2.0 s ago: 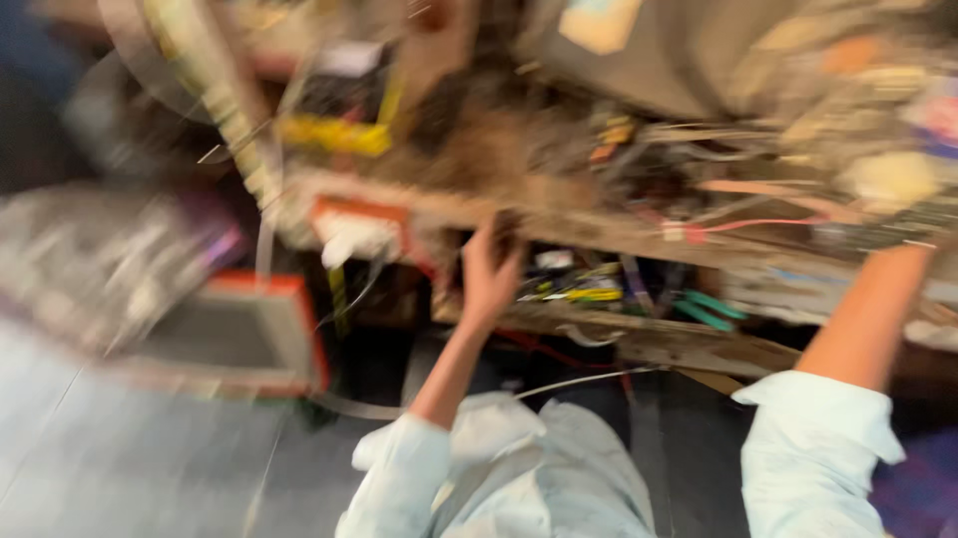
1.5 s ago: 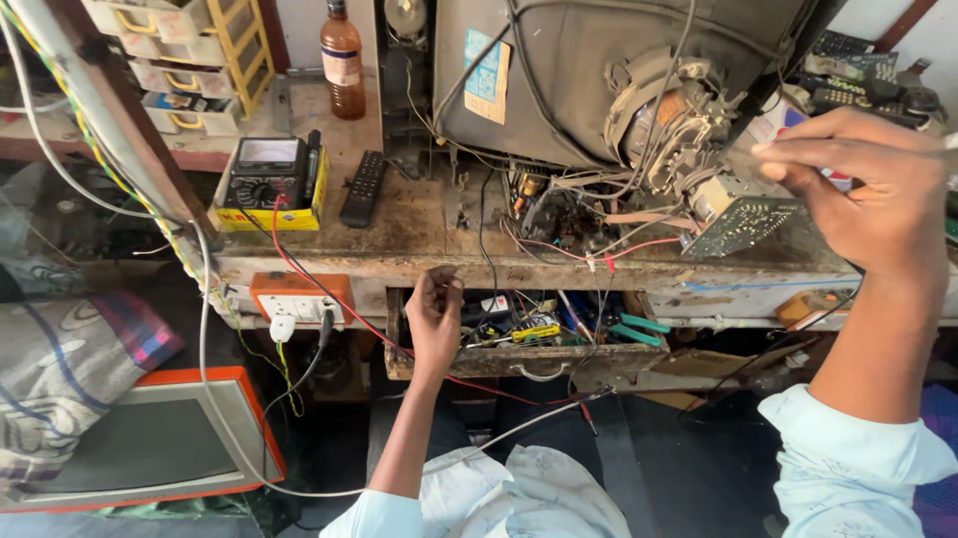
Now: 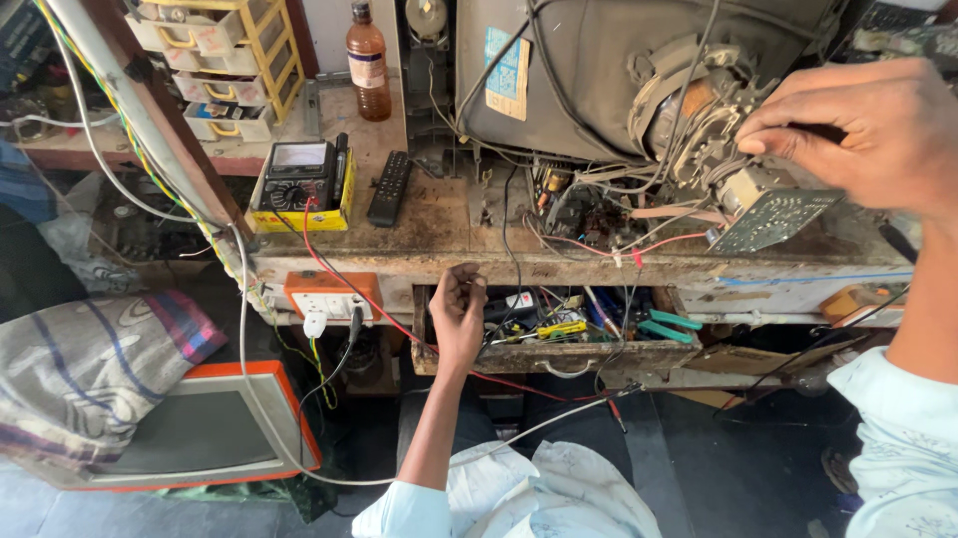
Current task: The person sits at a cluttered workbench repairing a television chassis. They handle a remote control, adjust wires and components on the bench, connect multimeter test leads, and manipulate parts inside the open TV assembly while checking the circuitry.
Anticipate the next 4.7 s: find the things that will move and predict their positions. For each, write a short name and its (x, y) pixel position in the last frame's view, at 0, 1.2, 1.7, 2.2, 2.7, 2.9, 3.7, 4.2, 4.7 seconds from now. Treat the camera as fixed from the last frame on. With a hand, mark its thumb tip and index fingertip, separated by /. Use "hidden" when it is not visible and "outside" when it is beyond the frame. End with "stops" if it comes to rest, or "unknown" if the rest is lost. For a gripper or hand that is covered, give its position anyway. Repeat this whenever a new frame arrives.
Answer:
right hand: (752, 137)/(753, 126) (754, 133)/(730, 144) (749, 142)/(731, 144) (755, 142)/(724, 144) (750, 147)/(731, 141) (750, 147)/(731, 143) (754, 144)/(752, 131) (745, 154)/(751, 143) (747, 154)/(748, 150)

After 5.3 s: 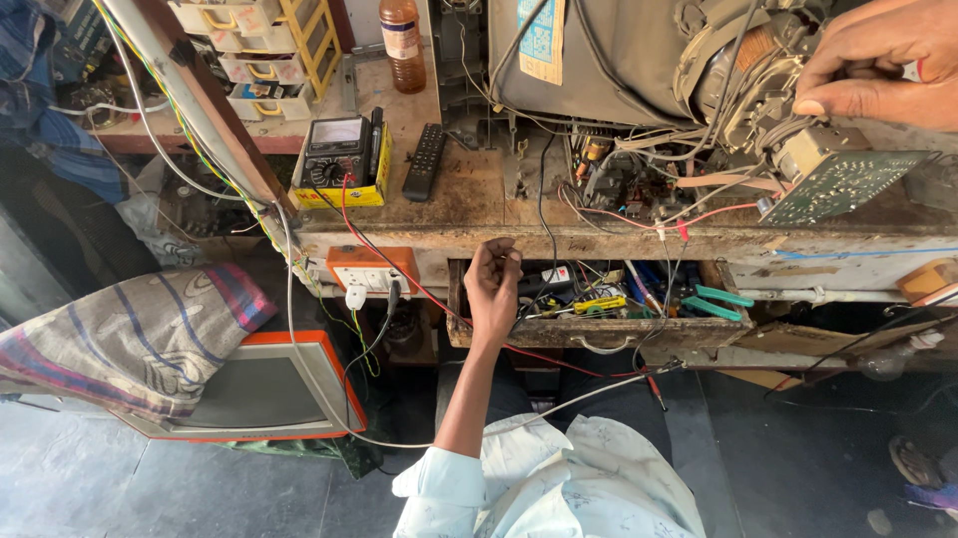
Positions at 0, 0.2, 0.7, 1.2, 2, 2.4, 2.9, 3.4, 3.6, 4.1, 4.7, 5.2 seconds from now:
right hand: (809, 108)/(806, 104) (806, 109)/(805, 98) (820, 100)/(785, 105) (815, 98)/(797, 92) (801, 108)/(803, 88) (803, 114)/(808, 95) (802, 112)/(802, 104) (851, 145)/(843, 141) outside (661, 309)/(670, 324) (714, 286)/(704, 300) (735, 281)/(721, 297)

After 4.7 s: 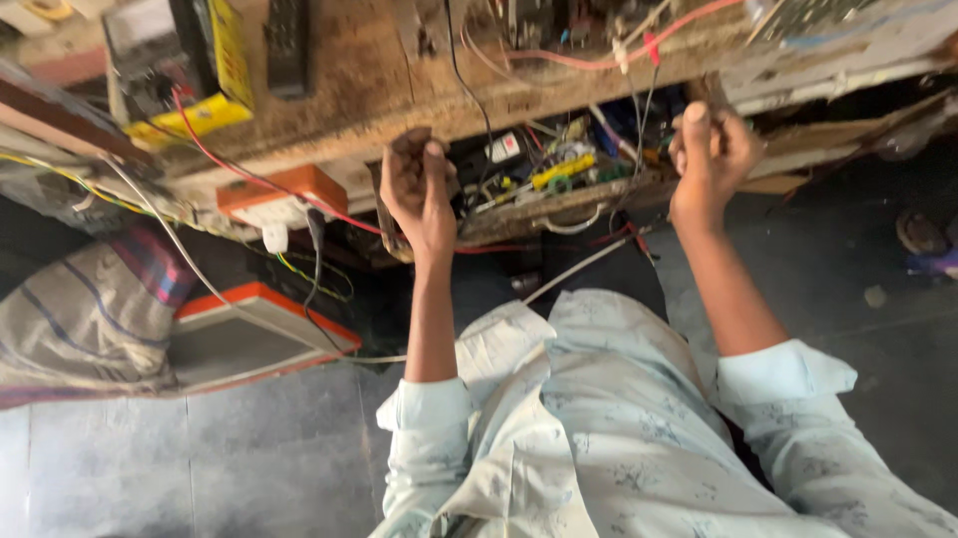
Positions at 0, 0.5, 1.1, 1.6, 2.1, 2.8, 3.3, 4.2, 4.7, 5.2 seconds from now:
black remote control: (287, 40) (287, 40) (287, 40) (287, 40) (287, 40) (287, 40) (287, 40) (287, 40) (292, 14) (311, 70)
left hand: (432, 144)/(427, 132) (417, 150)/(426, 134) (435, 146)/(437, 133) (440, 141)/(437, 130) (443, 138)/(439, 127) (442, 139)/(439, 127) (443, 140)/(440, 128) (299, 90)/(275, 84) (308, 24)/outside (341, 83)/(313, 68)
right hand: (698, 111)/(686, 132) (725, 98)/(707, 124) (705, 103)/(686, 123) (704, 101)/(685, 120) (701, 99)/(683, 118) (701, 99)/(682, 119) (699, 101)/(680, 118) (701, 108)/(683, 128) stops

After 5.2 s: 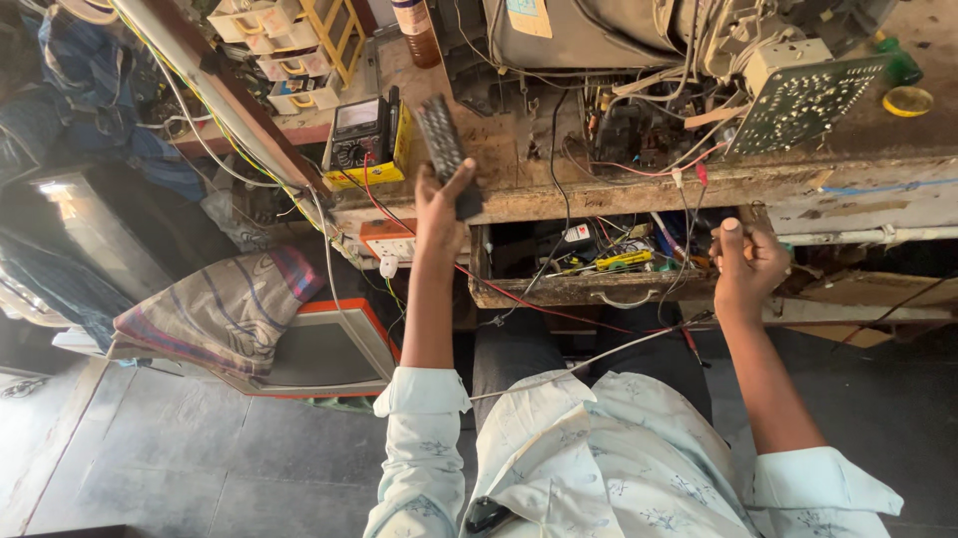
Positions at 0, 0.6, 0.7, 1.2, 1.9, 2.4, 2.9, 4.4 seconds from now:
black remote control: (449, 155) (509, 165) (514, 166) (529, 134) (531, 131) (528, 130) (534, 129) (461, 134)
left hand: (468, 164)/(451, 154) (504, 171)/(516, 148) (516, 172)/(522, 153) (537, 143)/(524, 131) (531, 147)/(521, 128) (527, 151)/(514, 134) (534, 155)/(517, 133) (482, 152)/(451, 118)
right hand: (732, 221)/(717, 236) (733, 224)/(721, 239) (733, 223)/(721, 239) (729, 224)/(715, 240) (727, 226)/(714, 239) (725, 228)/(713, 239) (723, 228)/(711, 239) (716, 226)/(726, 261)

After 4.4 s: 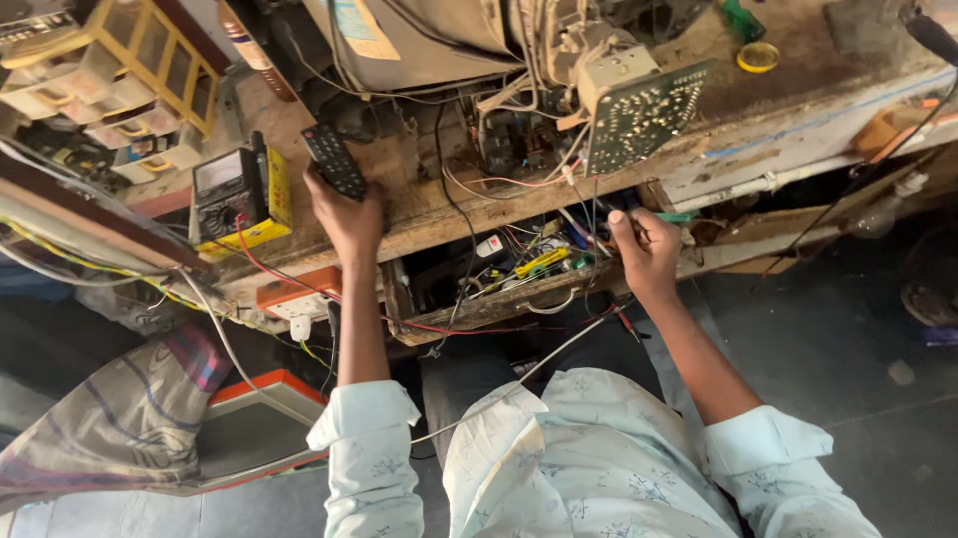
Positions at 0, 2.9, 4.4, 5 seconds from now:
black remote control: (341, 170) hidden (179, 95) (179, 95)
red plastic chair: hidden hidden (427, 409) (443, 510)
left hand: (368, 186)/(324, 156) (368, 281)/(337, 270) (394, 401)/(425, 432) (383, 471)/(398, 487)

